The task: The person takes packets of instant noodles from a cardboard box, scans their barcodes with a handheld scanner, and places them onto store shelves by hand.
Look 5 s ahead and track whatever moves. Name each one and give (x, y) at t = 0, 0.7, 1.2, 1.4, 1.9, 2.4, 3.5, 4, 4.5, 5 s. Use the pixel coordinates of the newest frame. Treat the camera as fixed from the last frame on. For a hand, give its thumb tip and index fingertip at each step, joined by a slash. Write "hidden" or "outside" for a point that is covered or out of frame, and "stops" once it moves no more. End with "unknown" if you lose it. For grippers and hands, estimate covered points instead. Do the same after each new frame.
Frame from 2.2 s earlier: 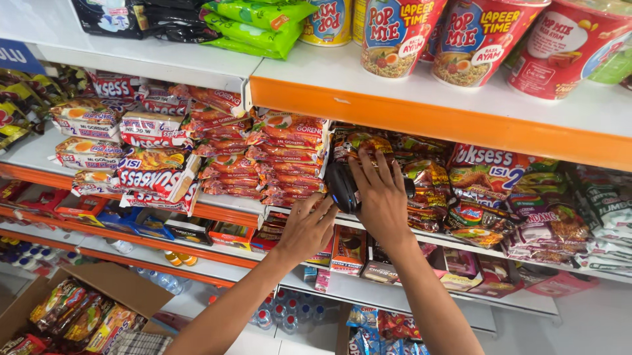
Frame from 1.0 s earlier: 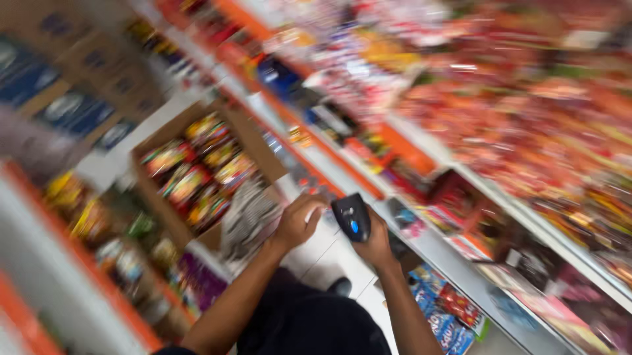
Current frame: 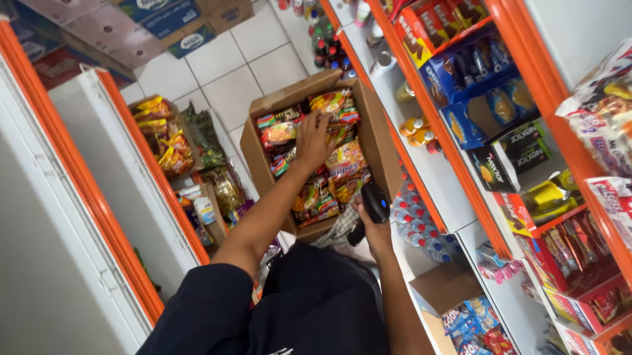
black handheld barcode scanner: (374, 203) (380, 201) (470, 195) (483, 216) (520, 241) (531, 249) (473, 252) (433, 249) (543, 313) outside
black Indomie noodle packet: (333, 104) (346, 123) (404, 172) (419, 177) (456, 202) (441, 194) (459, 191) (464, 190) (544, 281) outside
left hand: (333, 141)/(329, 113) (329, 134)/(330, 119) (373, 176)/(384, 138) (395, 185)/(392, 150) (425, 198)/(426, 146) (413, 196)/(407, 146) (424, 203)/(431, 143) (429, 204)/(437, 143) (477, 308)/(504, 278) (523, 289)/(527, 294)
right hand: (360, 207)/(364, 194) (361, 206)/(364, 198) (427, 190)/(447, 180) (433, 204)/(463, 199) (472, 236)/(487, 228) (483, 240)/(499, 235) (444, 248)/(446, 245) (406, 256)/(409, 257) (507, 295)/(534, 276) outside/(570, 340)

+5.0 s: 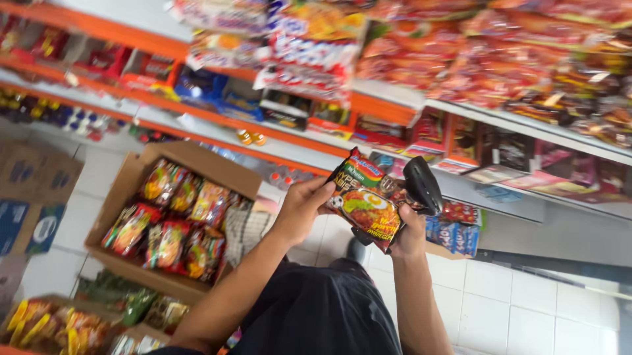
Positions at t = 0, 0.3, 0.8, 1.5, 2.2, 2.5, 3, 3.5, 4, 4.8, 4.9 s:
black handheld barcode scanner: (422, 184) (486, 181) (553, 186) outside outside (631, 106) (619, 97) (600, 133) (367, 178) (277, 211) (279, 211)
black Indomie noodle packet: (367, 199) (420, 178) (572, 123) outside outside outside outside outside hidden hidden hidden
left hand: (329, 186)/(343, 185) (371, 167)/(382, 173) (484, 118)/(490, 128) (631, 90)/outside (611, 81)/(628, 37) (604, 86)/outside (589, 93)/(629, 43) (557, 145)/(593, 102) (343, 209)/(339, 197) (229, 210)/(219, 202) (221, 201)/(198, 189)
right hand: (404, 208)/(397, 181) (450, 190)/(470, 169) (545, 171)/(579, 154) outside outside outside outside (584, 143)/outside (360, 196)/(361, 193) (269, 227)/(270, 219) (271, 225)/(271, 218)

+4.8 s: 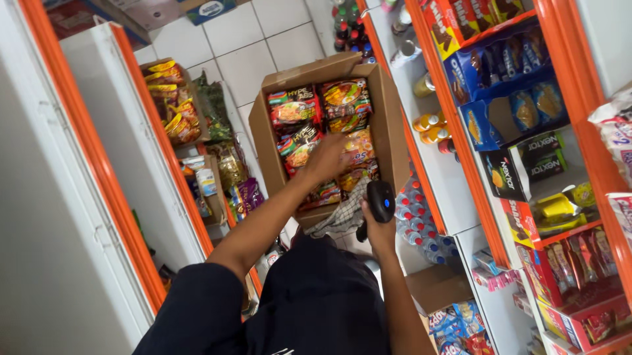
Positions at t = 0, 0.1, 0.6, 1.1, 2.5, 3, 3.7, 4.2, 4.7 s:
black handheld barcode scanner: (380, 201) (383, 204) (383, 203) (436, 183) (569, 246) (526, 247) (514, 267) (531, 269) (563, 317)
black Indomie noodle packet: (344, 96) (344, 96) (357, 99) (369, 168) (488, 190) (505, 176) (518, 196) (521, 248) (557, 292)
left hand: (354, 155)/(355, 140) (353, 137)/(352, 110) (354, 123)/(354, 90) (341, 144)/(363, 157) (439, 177)/(443, 147) (463, 177)/(461, 137) (464, 196)/(467, 170) (463, 240)/(476, 224) (482, 221)/(477, 225)
right hand: (362, 204)/(367, 197) (365, 205)/(369, 197) (366, 205)/(370, 198) (414, 183)/(423, 168) (514, 220)/(541, 222) (488, 236)/(499, 232) (487, 250)/(512, 231) (505, 263)/(499, 228) (525, 294)/(550, 283)

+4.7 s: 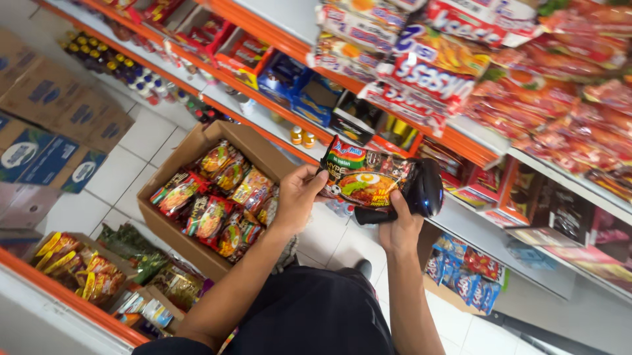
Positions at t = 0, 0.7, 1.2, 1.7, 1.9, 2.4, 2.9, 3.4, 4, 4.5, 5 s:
black handheld barcode scanner: (426, 187) (541, 245) (608, 270) outside outside outside outside outside (464, 215) (318, 203) (317, 202)
black Indomie noodle packet: (366, 177) (465, 204) (597, 195) outside outside outside outside outside outside hidden hidden
left hand: (324, 173)/(327, 178) (443, 168)/(443, 176) (568, 152)/(558, 166) outside outside outside (622, 186)/outside (605, 190)/(624, 159) (432, 214)/(433, 210) (290, 235)/(288, 229) (258, 218)/(234, 196)
right hand: (393, 194)/(405, 174) (503, 229)/(521, 228) (607, 249)/outside outside outside outside outside outside (441, 222)/(444, 211) (306, 214)/(301, 208) (308, 211)/(305, 210)

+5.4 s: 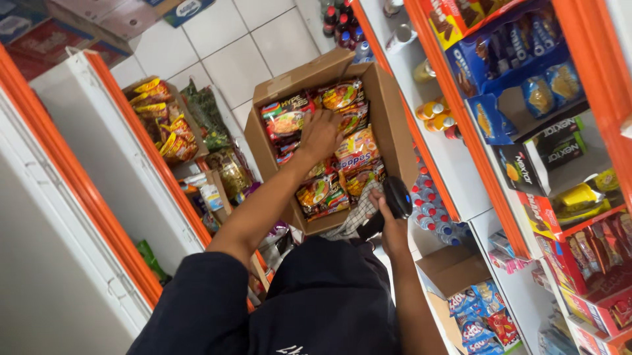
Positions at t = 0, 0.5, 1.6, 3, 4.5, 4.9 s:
black handheld barcode scanner: (397, 197) (395, 198) (481, 239) outside outside outside
black Indomie noodle packet: (351, 119) (355, 119) (449, 224) outside outside outside
left hand: (341, 135)/(340, 120) (343, 134)/(346, 125) (409, 206)/(413, 189) outside outside outside
right hand: (383, 199)/(377, 192) (379, 199)/(374, 192) (440, 235)/(467, 216) outside outside outside

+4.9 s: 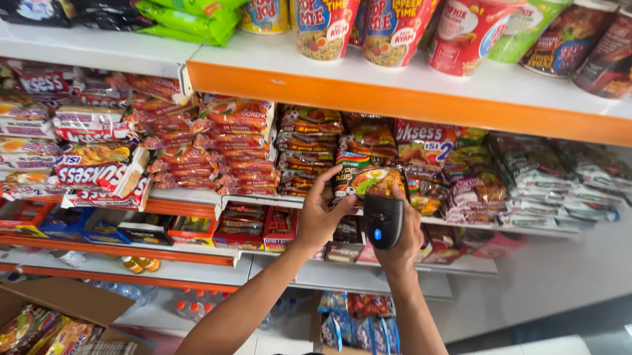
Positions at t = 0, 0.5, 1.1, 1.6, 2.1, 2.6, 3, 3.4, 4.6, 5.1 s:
black handheld barcode scanner: (383, 221) (407, 149) (394, 142) (371, 155) (365, 165) (300, 256) (180, 316) outside (125, 313) (147, 278)
black Indomie noodle packet: (370, 179) (383, 129) (389, 130) (383, 132) (383, 128) hidden hidden hidden hidden hidden
red Indomie noodle packet: outside outside outside outside outside outside outside outside (56, 338) (103, 308)
left hand: (353, 199)/(342, 167) (350, 155)/(351, 122) (352, 161)/(351, 130) (352, 163)/(348, 131) (347, 168)/(347, 133) (270, 269)/(272, 261) outside/(141, 352) outside outside/(30, 349) (68, 334)/(77, 318)
right hand: (372, 213)/(395, 192) (398, 157)/(420, 136) (392, 150)/(412, 138) (374, 164)/(387, 136) (367, 175)/(380, 144) (301, 259)/(295, 236) (172, 340)/(179, 330) outside (112, 327)/(117, 320) (127, 299)/(136, 285)

